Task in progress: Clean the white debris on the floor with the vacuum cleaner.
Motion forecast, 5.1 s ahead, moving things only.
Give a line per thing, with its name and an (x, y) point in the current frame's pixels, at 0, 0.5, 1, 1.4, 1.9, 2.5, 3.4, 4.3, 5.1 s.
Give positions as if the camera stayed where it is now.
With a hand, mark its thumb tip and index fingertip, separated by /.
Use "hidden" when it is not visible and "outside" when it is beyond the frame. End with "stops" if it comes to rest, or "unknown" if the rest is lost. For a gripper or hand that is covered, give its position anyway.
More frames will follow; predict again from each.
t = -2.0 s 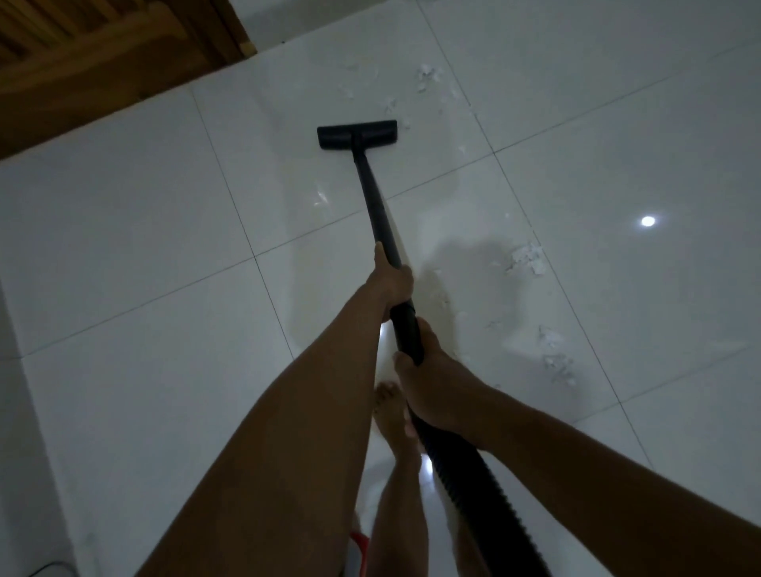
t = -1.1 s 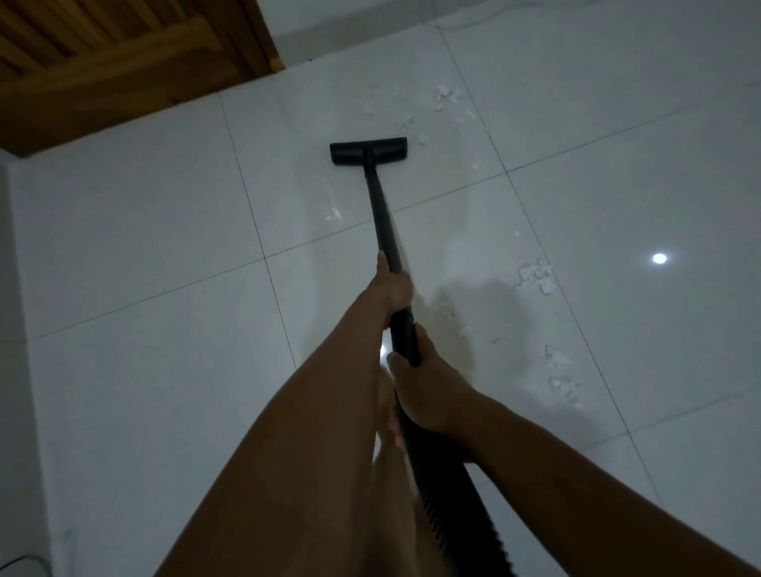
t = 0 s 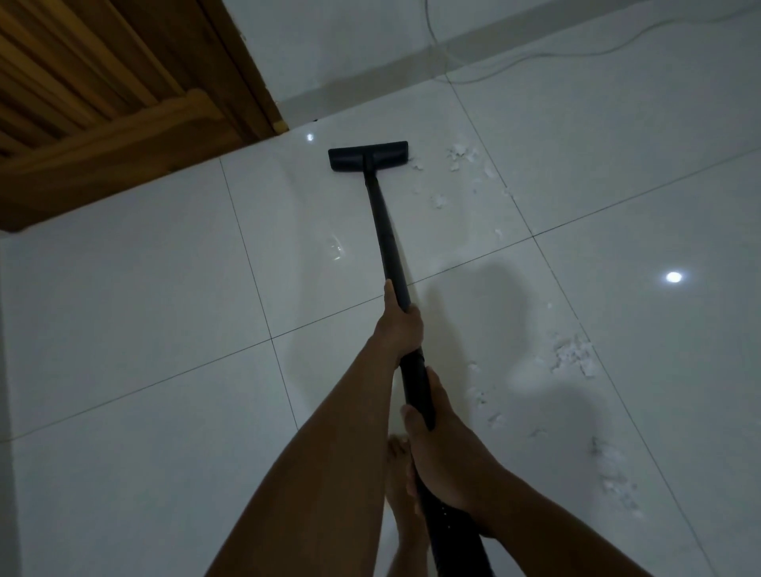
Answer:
red vacuum cleaner with black wand and hose: (392, 268) (383, 263) (399, 307) (420, 338) (429, 342) (410, 262) (399, 210) (393, 210) (445, 449)
left hand: (414, 304)/(386, 280) (403, 296)/(378, 272) (420, 339)/(390, 312) (440, 369)/(407, 339) (448, 372)/(416, 341) (429, 295)/(400, 270) (418, 248)/(391, 227) (411, 247)/(384, 223) (468, 468)/(425, 424)
right hand: (406, 403)/(425, 356) (390, 393)/(408, 349) (417, 463)/(432, 401) (442, 519)/(457, 446) (456, 518)/(460, 452) (427, 392)/(436, 348) (406, 324)/(423, 287) (396, 327)/(416, 284) outside

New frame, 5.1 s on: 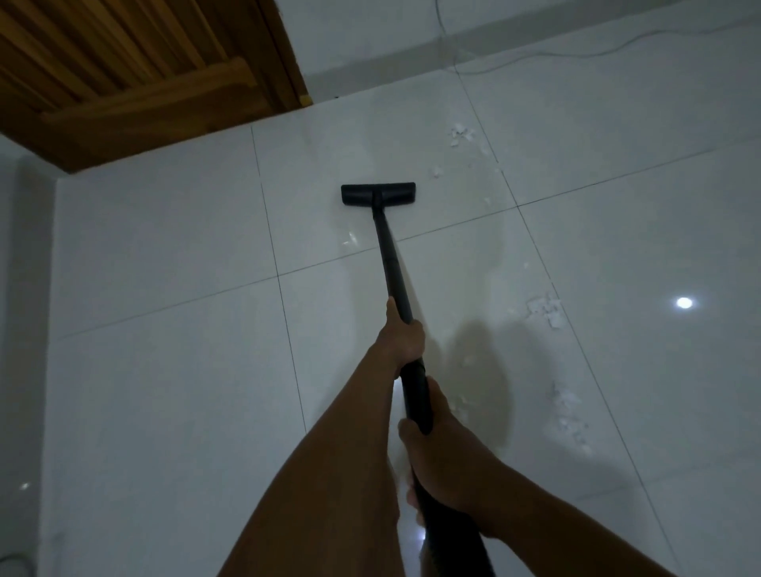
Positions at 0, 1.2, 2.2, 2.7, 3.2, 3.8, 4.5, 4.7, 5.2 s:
red vacuum cleaner with black wand and hose: (396, 287) outside outside outside outside outside outside outside outside
left hand: (417, 321)/(390, 295) outside/(398, 563) outside outside outside outside outside outside outside
right hand: (398, 417)/(419, 363) outside outside unknown

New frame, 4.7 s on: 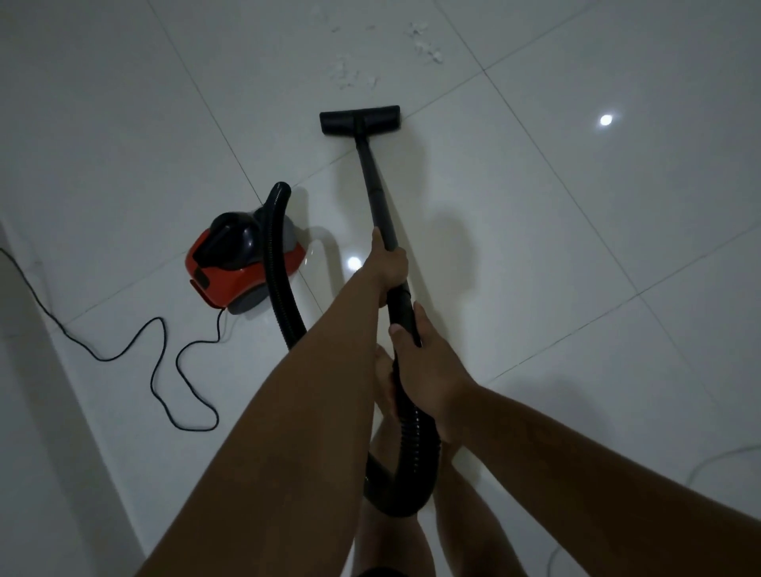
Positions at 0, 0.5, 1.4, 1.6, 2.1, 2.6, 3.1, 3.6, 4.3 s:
red vacuum cleaner with black wand and hose: (383, 221) (387, 209) (379, 130) (374, 114) (364, 77) (358, 38) outside outside outside
left hand: (403, 252)/(379, 229) (410, 244)/(383, 221) (403, 171)/(374, 154) (397, 153)/(369, 139) (393, 121)/(365, 110) (385, 88)/(358, 78) (389, 42)/(360, 37) (385, 3)/(357, 0) outside
right hand: (401, 320)/(419, 292) (408, 313)/(420, 283) (401, 218)/(409, 202) (395, 196)/(403, 181) (390, 150)/(394, 138) (380, 106)/(392, 100) (389, 47)/(397, 44) (390, 1)/(398, 4) outside

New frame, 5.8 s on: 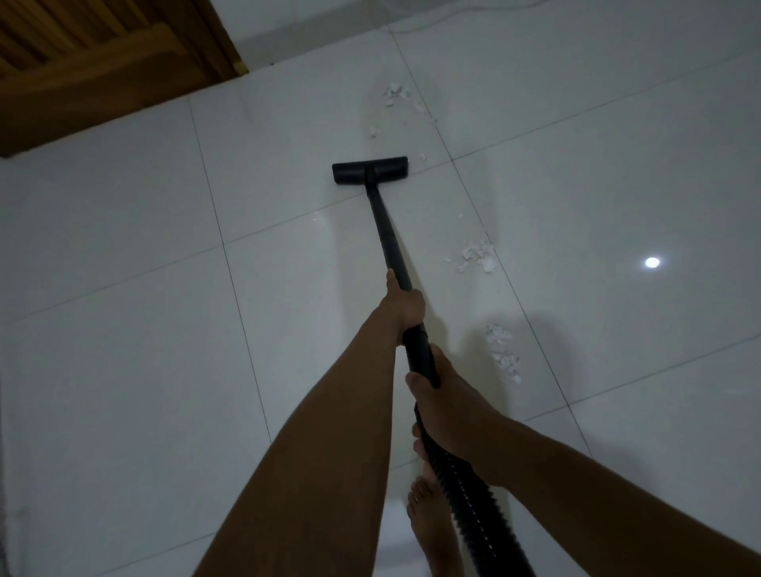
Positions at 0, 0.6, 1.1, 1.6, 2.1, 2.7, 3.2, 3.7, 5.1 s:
red vacuum cleaner with black wand and hose: (395, 261) (395, 201) (402, 150) (386, 118) (351, 78) (334, 45) (328, 29) (330, 55) (300, 16)
left hand: (417, 294)/(389, 268) (418, 237)/(390, 220) (426, 191)/(395, 178) (410, 164)/(382, 153) (376, 122)/(352, 114) (358, 88)/(337, 81) (351, 70)/(331, 64) (356, 100)/(335, 94) (325, 61)/(307, 59)
right hand: (409, 372)/(411, 340) (418, 295)/(423, 265) (430, 226)/(429, 205) (406, 174)/(406, 166) (365, 134)/(376, 127) (344, 89)/(358, 88) (332, 75)/(350, 73) (334, 108)/(343, 96) (305, 47)/(322, 50)

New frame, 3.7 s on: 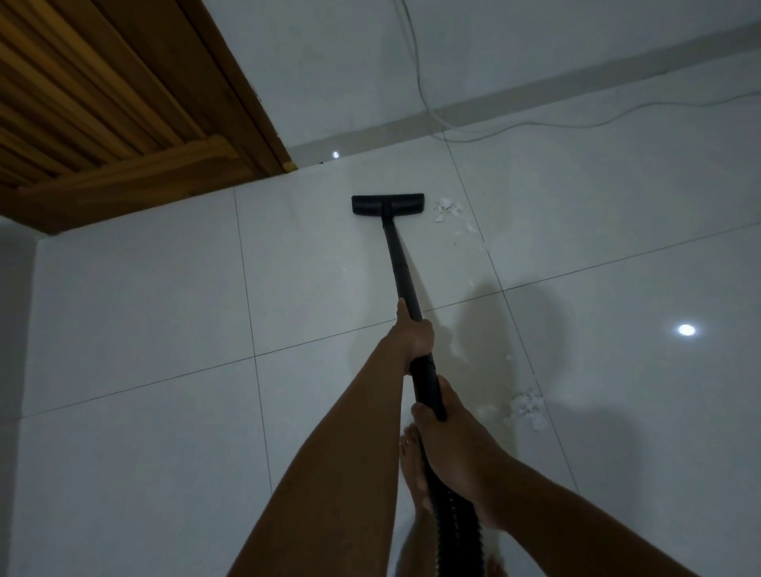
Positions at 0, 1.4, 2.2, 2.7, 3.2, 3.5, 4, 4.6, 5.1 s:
red vacuum cleaner with black wand and hose: (405, 288) (373, 228) (370, 216) (372, 219) (420, 309) (467, 416) (490, 551) outside outside
left hand: (427, 323)/(401, 297) (394, 263)/(371, 245) (394, 253)/(372, 239) (395, 258)/(373, 239) (439, 340)/(410, 314) (487, 439)/(455, 402) (509, 569)/(470, 512) outside outside
right hand: (415, 402)/(422, 363) (384, 310)/(398, 288) (372, 292)/(380, 273) (383, 299)/(391, 280) (443, 427)/(440, 392) outside/(502, 539) outside outside outside

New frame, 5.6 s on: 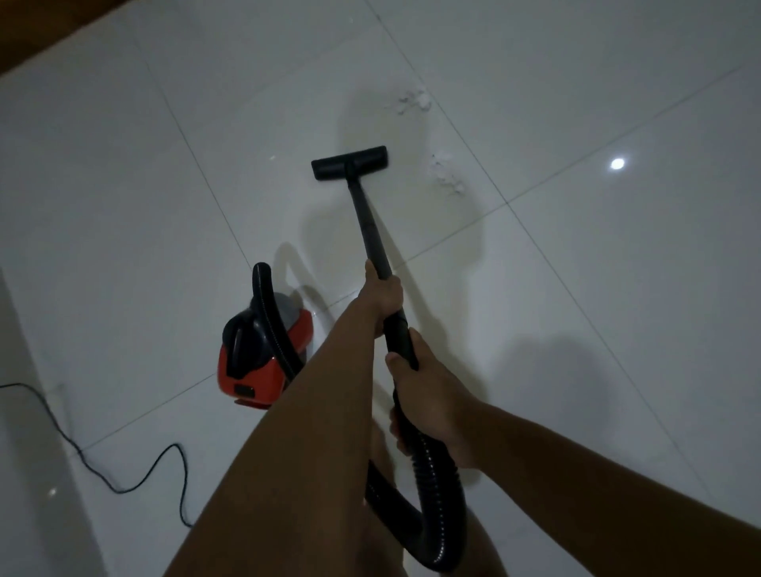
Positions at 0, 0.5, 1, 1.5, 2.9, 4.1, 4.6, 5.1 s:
red vacuum cleaner with black wand and hose: (377, 255) (379, 338) (421, 396) (447, 364) (488, 252) (468, 189) (485, 205) (475, 207)
left hand: (398, 280)/(369, 258) (398, 360)/(377, 329) (432, 417)/(415, 374) (458, 393)/(435, 352) (496, 289)/(469, 261) (480, 229)/(451, 209) (497, 245)/(466, 223) (487, 240)/(458, 219)
right hand: (389, 352)/(395, 321) (370, 477)/(386, 433) (401, 554)/(417, 503) (426, 505)/(454, 466) (507, 368)/(512, 333) (484, 286)/(483, 267) (508, 305)/(511, 280) (494, 303)/(495, 279)

